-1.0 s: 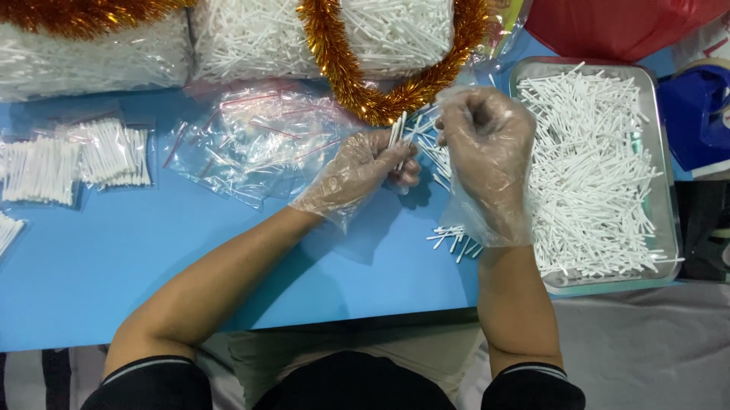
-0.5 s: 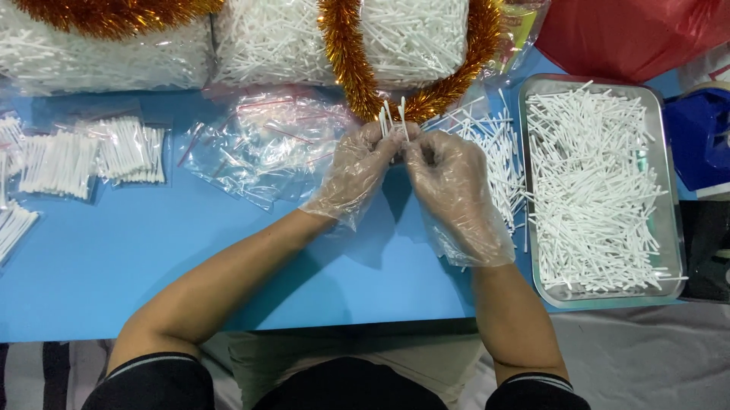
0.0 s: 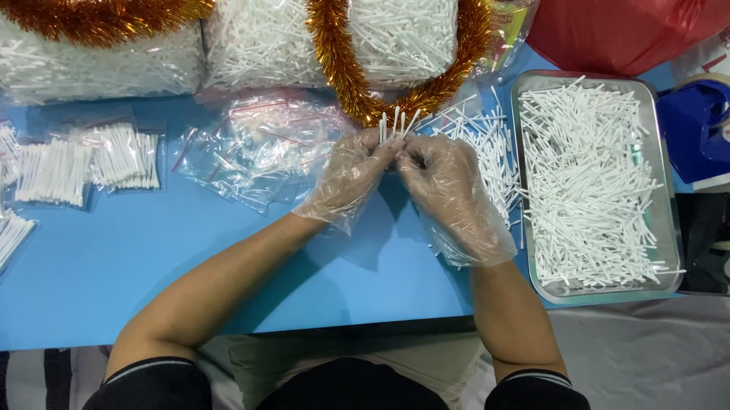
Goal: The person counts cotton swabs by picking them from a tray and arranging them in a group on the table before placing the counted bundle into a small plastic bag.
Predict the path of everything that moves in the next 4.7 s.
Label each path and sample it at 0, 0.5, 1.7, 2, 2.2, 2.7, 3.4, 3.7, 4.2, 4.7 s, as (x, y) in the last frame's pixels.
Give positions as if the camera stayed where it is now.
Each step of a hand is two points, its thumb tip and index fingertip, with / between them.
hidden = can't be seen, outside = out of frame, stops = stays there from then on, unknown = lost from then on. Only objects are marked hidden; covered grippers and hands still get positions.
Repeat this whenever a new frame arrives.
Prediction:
small bunch of white cotton swabs: (394, 134) (400, 142) (404, 146) (403, 149) (403, 149) (400, 161) (330, 226) (324, 246) (324, 252) (329, 266)
left hand: (398, 138)/(407, 139) (409, 140)/(423, 152) (410, 148)/(424, 152) (406, 156)/(421, 163) (405, 159)/(422, 162) (417, 166)/(417, 175) (334, 245)/(330, 244) (325, 271)/(307, 256) (321, 282)/(309, 267) (326, 290)/(313, 279)
right hand: (401, 147)/(409, 176) (402, 140)/(405, 164) (405, 141)/(414, 151) (403, 139)/(414, 148) (401, 139)/(409, 146) (396, 148)/(404, 159) (319, 221)/(339, 240) (316, 241)/(325, 251) (338, 255)/(336, 251) (334, 261)/(333, 249)

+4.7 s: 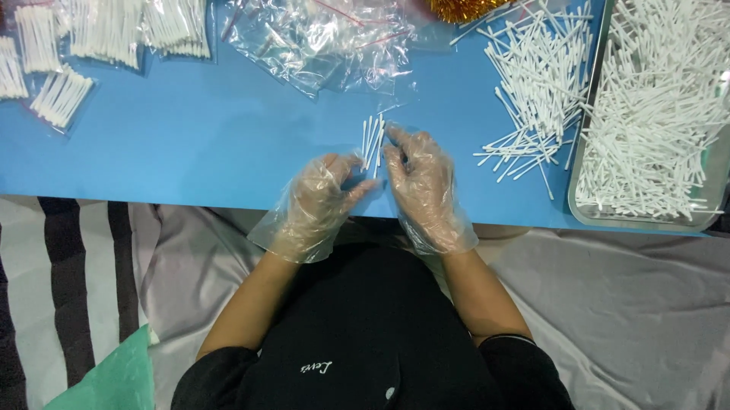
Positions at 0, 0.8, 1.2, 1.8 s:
left hand: (374, 179)/(361, 164) (376, 185)/(371, 169) (499, 181)/(502, 150) (513, 160)/(508, 156)
right hand: (387, 148)/(388, 134) (401, 162)/(408, 162) (525, 189)/(527, 187) (513, 185)/(513, 181)

